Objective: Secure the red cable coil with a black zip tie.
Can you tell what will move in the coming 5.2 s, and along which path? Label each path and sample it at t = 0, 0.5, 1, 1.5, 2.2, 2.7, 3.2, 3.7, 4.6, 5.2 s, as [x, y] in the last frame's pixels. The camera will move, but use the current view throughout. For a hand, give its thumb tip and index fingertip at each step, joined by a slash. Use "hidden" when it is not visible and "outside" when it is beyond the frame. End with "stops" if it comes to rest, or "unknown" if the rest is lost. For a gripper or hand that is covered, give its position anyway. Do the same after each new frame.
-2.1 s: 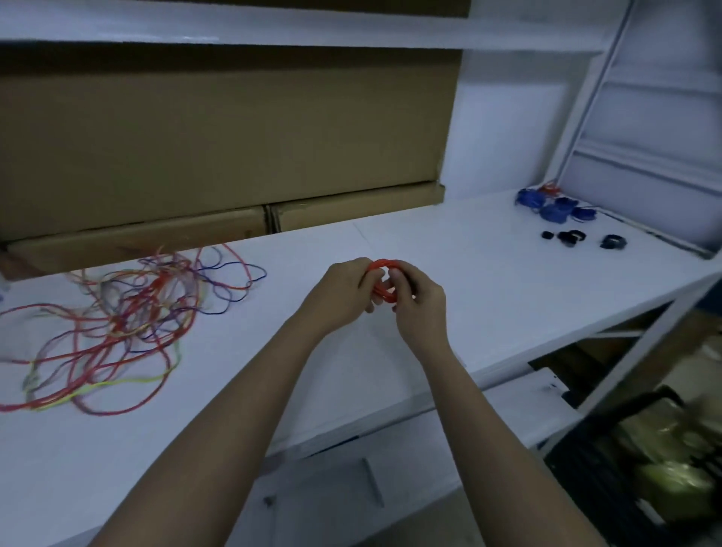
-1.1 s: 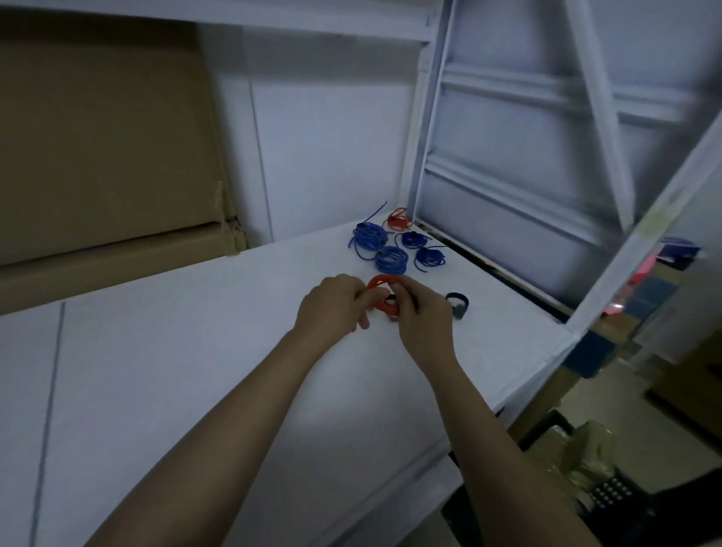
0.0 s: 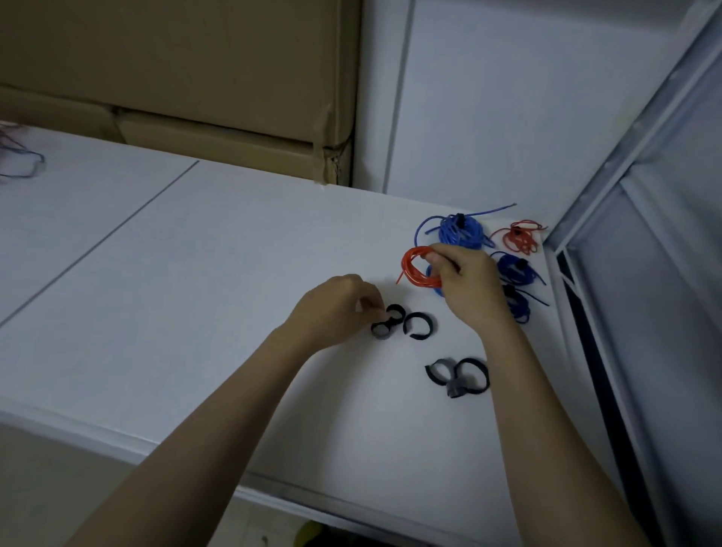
red cable coil: [423, 267] [382, 291] [341, 273] [340, 253] [333, 252] [327, 242] [324, 238] [317, 255] [312, 252] [318, 242]
black strap tie: [381, 329] [341, 288] [321, 251] [310, 240] [323, 219] [319, 227] [314, 234] [299, 210] [311, 227] [314, 213]
left hand: [383, 309]/[380, 304] [348, 287]/[346, 286] [315, 255]/[310, 248] [305, 238]/[312, 217] [315, 220]/[308, 223] [308, 237]/[311, 224] [305, 236]/[304, 225] [298, 191]/[289, 195] [301, 220]/[305, 222] [304, 208]/[306, 215]
right hand: [433, 253]/[421, 257] [384, 274]/[368, 274] [343, 256]/[326, 252] [343, 236]/[323, 224] [338, 236]/[318, 229] [330, 227]/[307, 214] [324, 220]/[307, 222] [317, 237]/[301, 237] [321, 236]/[302, 230] [316, 218]/[314, 208]

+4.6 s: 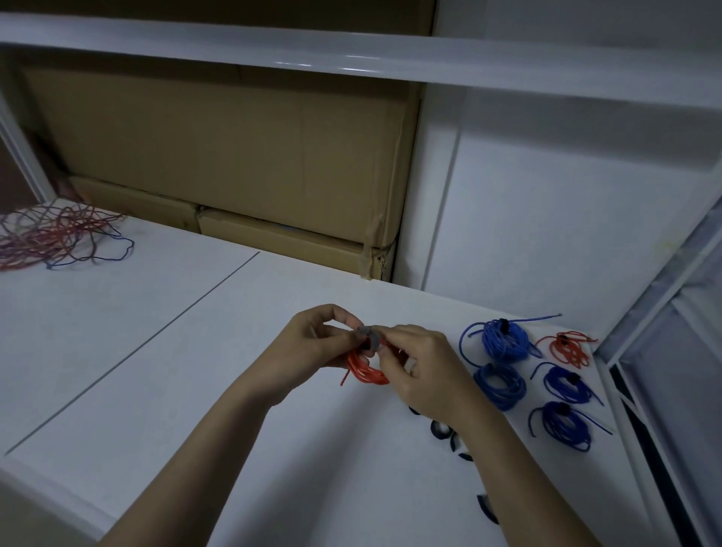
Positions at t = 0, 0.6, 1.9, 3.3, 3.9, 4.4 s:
red cable coil: [369, 362] [376, 354] [361, 350] [369, 366] [424, 391] [446, 424]
black strap tie: [370, 338] [374, 326] [360, 330] [376, 338] [414, 375] [439, 405]
left hand: [362, 332]/[365, 333] [367, 323]/[366, 327] [355, 322]/[367, 326] [369, 337]/[373, 320] [420, 380]/[432, 352] [433, 417]/[453, 392]
right hand: [378, 347]/[360, 339] [377, 333]/[374, 322] [369, 327]/[365, 330] [376, 344]/[366, 344] [420, 369]/[407, 370] [443, 397]/[431, 406]

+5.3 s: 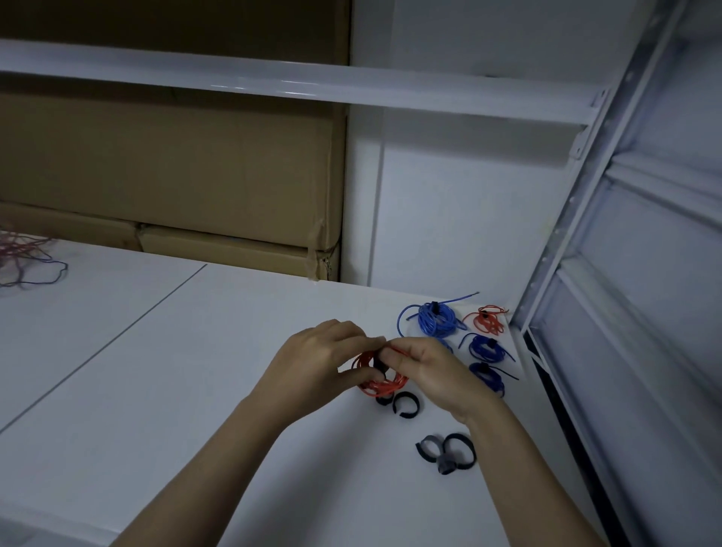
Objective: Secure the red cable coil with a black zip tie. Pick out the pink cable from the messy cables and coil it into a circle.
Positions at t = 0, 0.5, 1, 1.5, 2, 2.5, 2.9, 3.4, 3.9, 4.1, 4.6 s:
red cable coil: [380, 373] [373, 375] [374, 374] [406, 386] [488, 412] [494, 410] [501, 409] hidden hidden hidden hidden
black strap tie: [380, 361] [376, 364] [372, 354] [406, 358] [487, 395] [490, 399] hidden hidden hidden hidden hidden
left hand: [382, 369]/[385, 342] [371, 373]/[381, 350] [373, 360]/[373, 343] [408, 366]/[406, 356] [441, 370]/[437, 349] [405, 362]/[405, 349] [255, 306]/[245, 289] outside outside outside outside
right hand: [380, 350]/[367, 362] [374, 358]/[362, 370] [375, 356]/[365, 367] [412, 356]/[400, 364] [498, 401]/[492, 393] [471, 404]/[496, 396] [331, 310]/[331, 287] outside outside outside outside

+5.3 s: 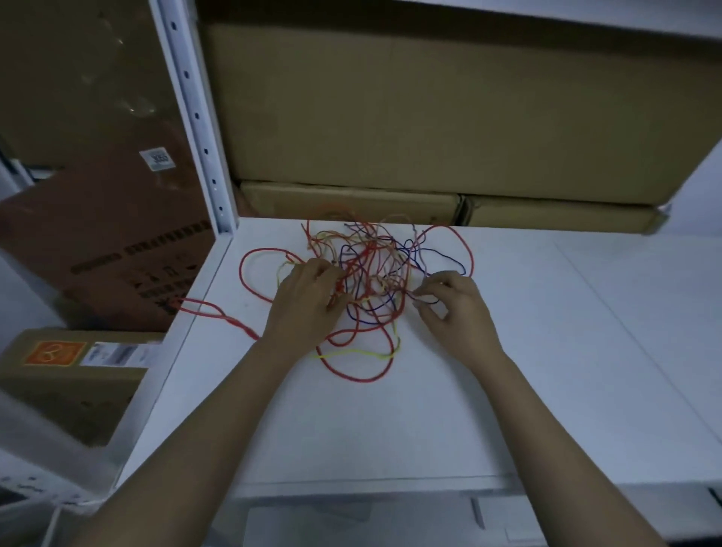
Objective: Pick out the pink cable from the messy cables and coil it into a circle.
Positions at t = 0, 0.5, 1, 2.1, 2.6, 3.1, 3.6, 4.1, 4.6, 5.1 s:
thin pink cable: hidden hidden [387, 250] [394, 188] [385, 171] [404, 171] [426, 182] [399, 198] [364, 196] [322, 171]
tangle of multicolored cables: [361, 288] [376, 280] [368, 286] [369, 284] [370, 280] [372, 279] [382, 279] [384, 280] [375, 292] [370, 286]
left hand: [341, 296]/[335, 276] [375, 281]/[365, 264] [355, 270]/[345, 232] [383, 223]/[366, 205] [377, 228]/[362, 247] [366, 201]/[358, 191] [400, 251]/[403, 234] [394, 200]/[399, 223] [366, 188]/[375, 181] [331, 178]/[330, 164]
right hand: [417, 307]/[415, 297] [426, 253]/[423, 244] [400, 256]/[386, 249] [410, 200]/[403, 218] [385, 220]/[392, 210] [385, 246]/[378, 248] [449, 171]/[459, 165] [410, 196]/[402, 188] [364, 251]/[361, 258] [379, 245]/[386, 259]

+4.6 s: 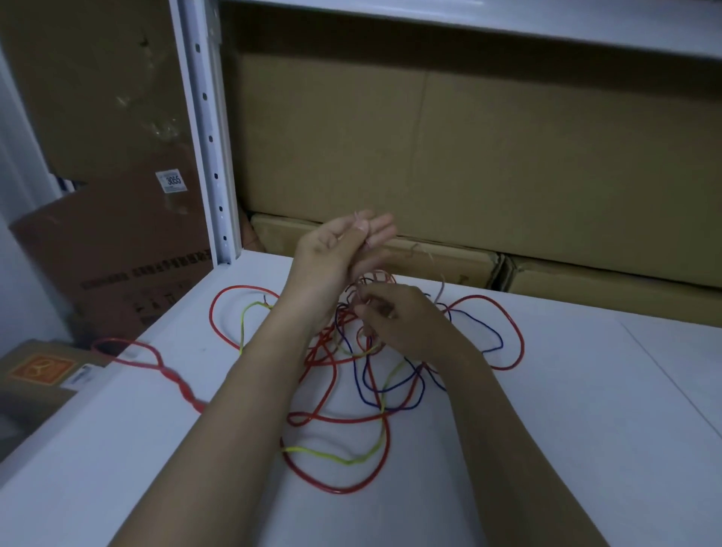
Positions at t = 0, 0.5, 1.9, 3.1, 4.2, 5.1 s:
thin pink cable: [363, 231] [315, 196] [375, 205] [412, 249] outside [434, 8]
tangle of multicolored cables: [355, 361] [349, 351] [354, 364] [367, 351] [396, 320] [397, 356]
left hand: [363, 220]/[379, 214] [324, 205]/[329, 190] [375, 196]/[392, 206] [415, 243]/[396, 278] outside [444, 150]/[405, 136]
right hand: [357, 302]/[353, 311] [378, 297]/[386, 317] [357, 286]/[343, 293] [414, 243]/[418, 236] [450, 72]/[450, 80] [462, 42]/[451, 70]

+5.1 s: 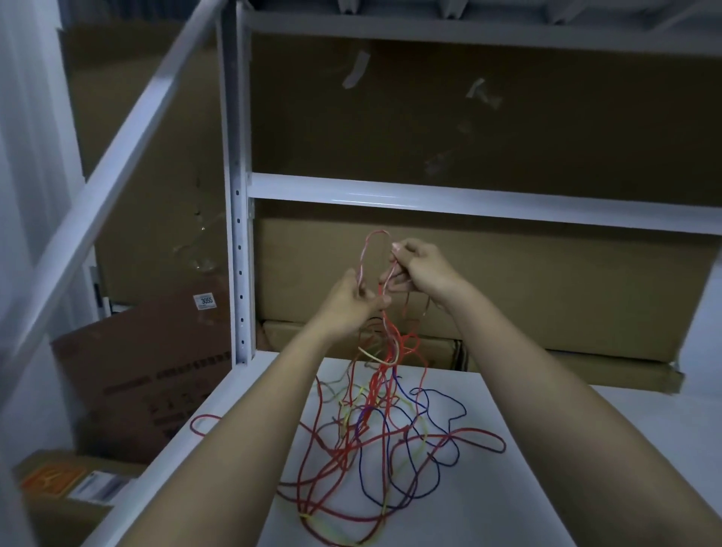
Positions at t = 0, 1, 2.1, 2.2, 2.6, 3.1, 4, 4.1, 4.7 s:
thin pink cable: [378, 233] [375, 225] [374, 332] [378, 327] [360, 342] [345, 344] [362, 355] [369, 349] [357, 339]
tangle of multicolored cables: [378, 423] [402, 424] [398, 455] stops
left hand: [391, 295]/[369, 291] [359, 258]/[335, 285] [362, 323]/[356, 342] [365, 324]/[362, 346] [350, 323]/[353, 345] [330, 328]/[339, 329] [356, 342]/[355, 365] [365, 340]/[364, 364] [344, 323]/[347, 347]
right hand: [394, 244]/[389, 258] [426, 206]/[436, 226] [387, 329]/[386, 337] [388, 325]/[392, 328] [373, 347]/[361, 346] [370, 363]/[368, 363] [366, 353]/[363, 356] [374, 348]/[366, 349] [384, 359]/[377, 367]

